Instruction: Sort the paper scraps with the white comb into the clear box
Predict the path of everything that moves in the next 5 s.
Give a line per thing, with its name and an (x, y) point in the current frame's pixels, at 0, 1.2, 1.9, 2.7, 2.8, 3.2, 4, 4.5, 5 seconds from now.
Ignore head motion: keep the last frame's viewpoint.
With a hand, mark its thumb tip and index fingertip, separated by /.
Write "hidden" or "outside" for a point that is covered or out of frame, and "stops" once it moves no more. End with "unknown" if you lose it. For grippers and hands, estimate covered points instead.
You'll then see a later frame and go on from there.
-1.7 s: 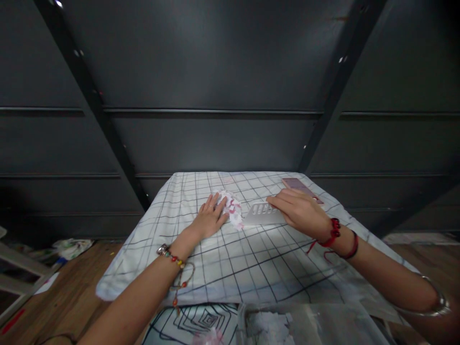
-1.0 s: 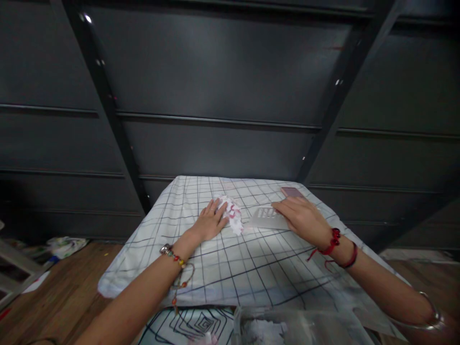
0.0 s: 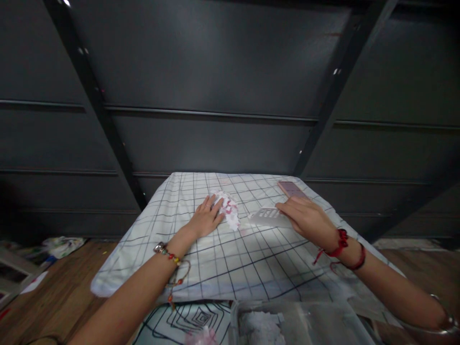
white comb: (269, 218) (265, 219) (255, 225) (254, 225) (254, 225) (257, 226) (259, 229) (254, 228) (257, 227)
small pink paper scrap: (243, 232) (244, 232) (245, 243) stops
right hand: (287, 210)/(276, 210) (284, 213)/(273, 213) (273, 220)/(264, 225) (274, 219)/(264, 221) (271, 219)/(262, 221) (276, 220)/(266, 224) (276, 220)/(265, 224) (272, 219)/(263, 223) (273, 218)/(264, 220)

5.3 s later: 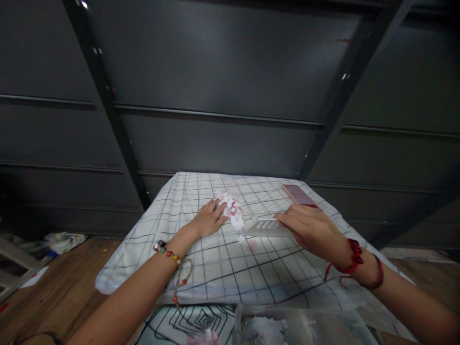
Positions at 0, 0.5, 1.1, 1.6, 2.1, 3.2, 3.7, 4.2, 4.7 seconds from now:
white comb: (267, 228) (266, 226) (273, 227) (265, 237) (275, 241) (292, 263) (314, 290) (308, 233) (270, 216)
small pink paper scrap: (253, 243) (253, 243) (253, 243) (253, 243) (255, 248) (258, 264) (268, 284) (261, 341) (261, 341)
right hand: (285, 222)/(275, 223) (286, 220)/(276, 222) (294, 221)/(283, 222) (289, 228)/(278, 235) (307, 233)/(292, 238) (315, 253)/(299, 257) (339, 274)/(326, 280) (330, 228)/(316, 226) (290, 215)/(281, 217)

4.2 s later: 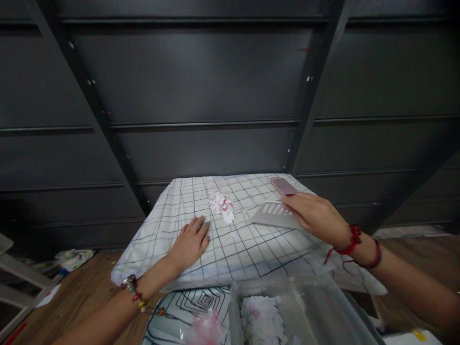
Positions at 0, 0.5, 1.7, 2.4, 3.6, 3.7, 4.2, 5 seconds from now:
white comb: (275, 214) (250, 206) (246, 218) (241, 230) (251, 227) (248, 227) (252, 224) (260, 224)
small clump of white paper scraps: hidden (228, 216) (225, 230) (229, 241) (236, 245) stops
left hand: (208, 236)/(209, 224) (207, 210)/(209, 199) (209, 213)/(207, 201) (202, 232)/(201, 218) stops
right hand: (289, 207)/(280, 207) (264, 203)/(258, 205) (253, 211)/(249, 214) (254, 219)/(249, 225) (261, 217)/(257, 222) (257, 218)/(253, 221) (259, 214)/(256, 216) (271, 217)/(269, 219)

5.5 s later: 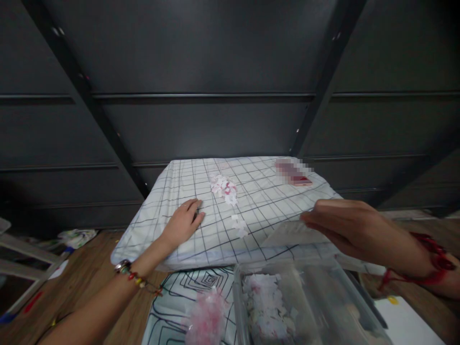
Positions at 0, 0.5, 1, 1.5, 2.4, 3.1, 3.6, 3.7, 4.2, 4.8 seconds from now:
white comb: (290, 234) (298, 244) (266, 205) (274, 200) (290, 227) stops
small pink paper scrap: (256, 288) (256, 288) (256, 288) (256, 288) hidden hidden (262, 293) (259, 282) (247, 228) (237, 223)
left hand: (203, 212)/(204, 203) (203, 212)/(205, 204) (203, 213)/(203, 205) (204, 213)/(204, 206) (251, 312)/(259, 300) (244, 309)/(254, 292) (262, 298)/(263, 296) (258, 293)/(260, 299) (248, 261)/(251, 267) (223, 241)/(226, 241)
right hand: (312, 225)/(303, 226) (316, 231)/(309, 234) (278, 202)/(273, 201) (290, 201)/(283, 201) (262, 282)/(260, 286) (268, 286)/(267, 291) (265, 292)/(265, 298) (265, 287)/(264, 295) (249, 232)/(247, 235) (245, 229)/(240, 232)

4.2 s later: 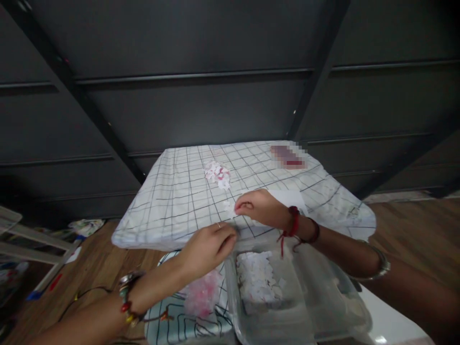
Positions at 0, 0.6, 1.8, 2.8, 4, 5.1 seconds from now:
white comb: (289, 199) (289, 199) (289, 199) (289, 199) (263, 206) (264, 201)
small pink paper scrap: (236, 210) (226, 206) (223, 202) stops
left hand: (233, 238)/(236, 243) (210, 221)/(215, 222) (192, 260)/(202, 257) (189, 258)/(200, 251) (200, 194)/(199, 184) (197, 194)/(199, 187)
right hand: (236, 213)/(234, 215) (232, 210)/(227, 213) (259, 245)/(250, 241) (254, 247)/(245, 243) (269, 225)/(261, 207) (288, 203)/(278, 205)

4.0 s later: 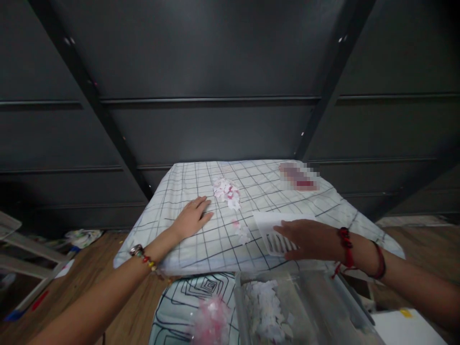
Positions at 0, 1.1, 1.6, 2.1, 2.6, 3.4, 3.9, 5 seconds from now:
white comb: (279, 232) (284, 231) (279, 209) (260, 204) (257, 210) (265, 233) (272, 239) (257, 222)
small clump of white paper scraps: (243, 233) (243, 233) (243, 233) (243, 233) (243, 233) (245, 246) (253, 259) hidden
left hand: (211, 214)/(209, 203) (208, 214)/(210, 207) (207, 214)/(209, 207) (207, 213)/(210, 207) (208, 213)/(209, 206) (207, 213)/(209, 206) (207, 213)/(209, 206) (216, 239)/(218, 219)
right hand: (287, 255)/(276, 233) (310, 233)/(298, 234) (286, 200)/(274, 197) (269, 200)/(257, 192) (274, 203)/(254, 200) (287, 221)/(267, 222) (290, 229)/(274, 229) (284, 217)/(268, 216)

